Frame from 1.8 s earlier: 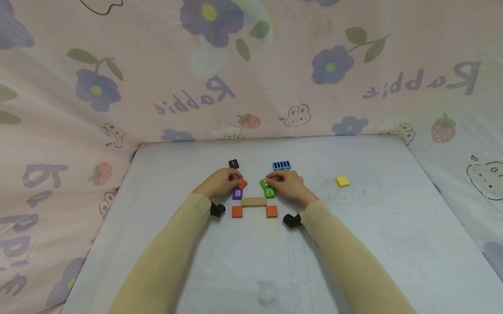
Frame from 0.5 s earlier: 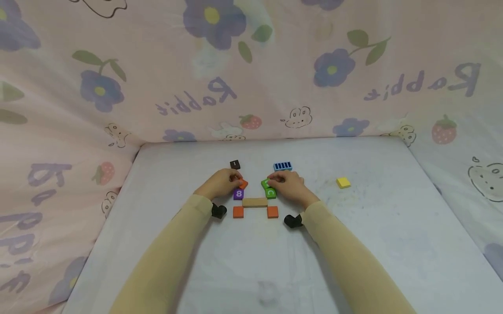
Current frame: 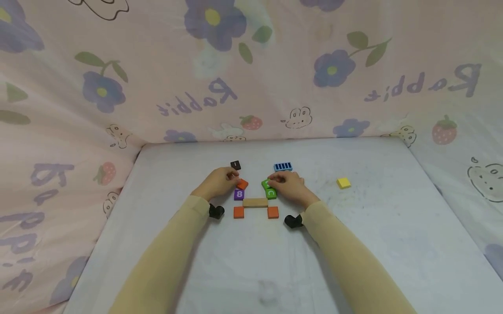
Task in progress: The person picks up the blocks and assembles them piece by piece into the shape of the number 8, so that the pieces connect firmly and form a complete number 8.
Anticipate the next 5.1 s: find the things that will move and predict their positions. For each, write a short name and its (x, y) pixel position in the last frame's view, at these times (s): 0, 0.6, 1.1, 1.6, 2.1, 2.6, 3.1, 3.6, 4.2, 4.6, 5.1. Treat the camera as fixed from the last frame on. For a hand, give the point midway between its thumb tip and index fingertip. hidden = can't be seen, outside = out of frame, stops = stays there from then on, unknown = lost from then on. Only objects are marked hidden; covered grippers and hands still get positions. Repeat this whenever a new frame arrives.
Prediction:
blue striped block: hidden (212, 186) (213, 187) (214, 184) (249, 172) (255, 173) stops
left hand: (241, 179) (219, 183) (210, 188) (211, 187) (246, 175) (253, 176) stops

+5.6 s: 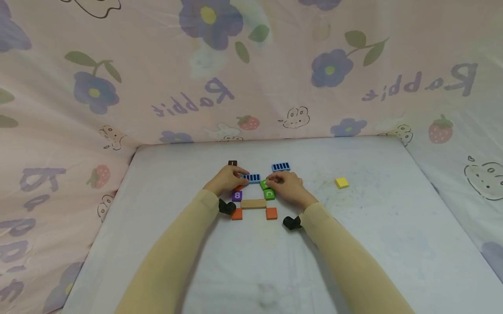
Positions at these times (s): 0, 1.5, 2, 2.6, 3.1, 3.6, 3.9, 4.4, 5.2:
left hand: (251, 179) (236, 187) (246, 176) (250, 179) (249, 179) (247, 178) (242, 178) (234, 169) (233, 166)

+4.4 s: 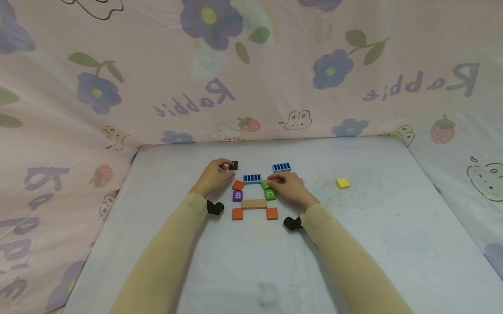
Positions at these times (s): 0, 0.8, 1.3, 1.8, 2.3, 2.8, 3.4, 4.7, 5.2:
dark brown square block: (233, 165) (233, 164) (223, 177) (227, 208) (231, 228) (233, 231) (235, 229) stops
left hand: (235, 169) (234, 166) (224, 179) (228, 213) (234, 232) (235, 235) stops
right hand: (270, 181) (270, 181) (270, 182) (272, 180) (276, 205) (276, 214) (276, 214) (276, 214) (291, 200)

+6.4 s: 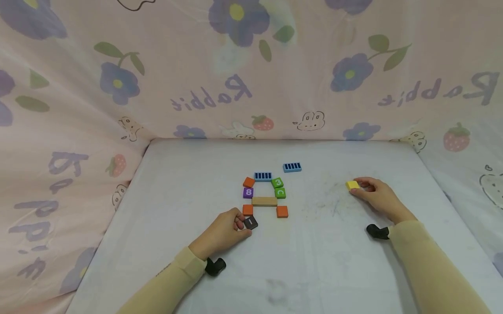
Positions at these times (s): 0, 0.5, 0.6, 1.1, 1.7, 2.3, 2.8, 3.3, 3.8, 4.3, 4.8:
yellow square block: (352, 185) (349, 188) (349, 189) (322, 201) (290, 228) (285, 226) stops
right hand: (357, 186) (355, 191) (355, 191) (328, 206) (295, 233) (290, 231) (289, 229) (287, 228) (288, 228) (294, 212) (304, 164)

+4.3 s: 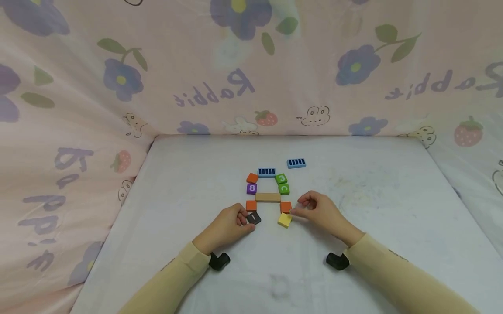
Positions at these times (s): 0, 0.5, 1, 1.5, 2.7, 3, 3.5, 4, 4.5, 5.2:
blue striped block: (296, 162) (296, 162) (296, 163) (296, 162) (312, 173) (300, 179) (276, 209) (266, 225) stops
right hand: (297, 208) (308, 160) (304, 162) (304, 164) (320, 177) (309, 185) (285, 215) (275, 230) stops

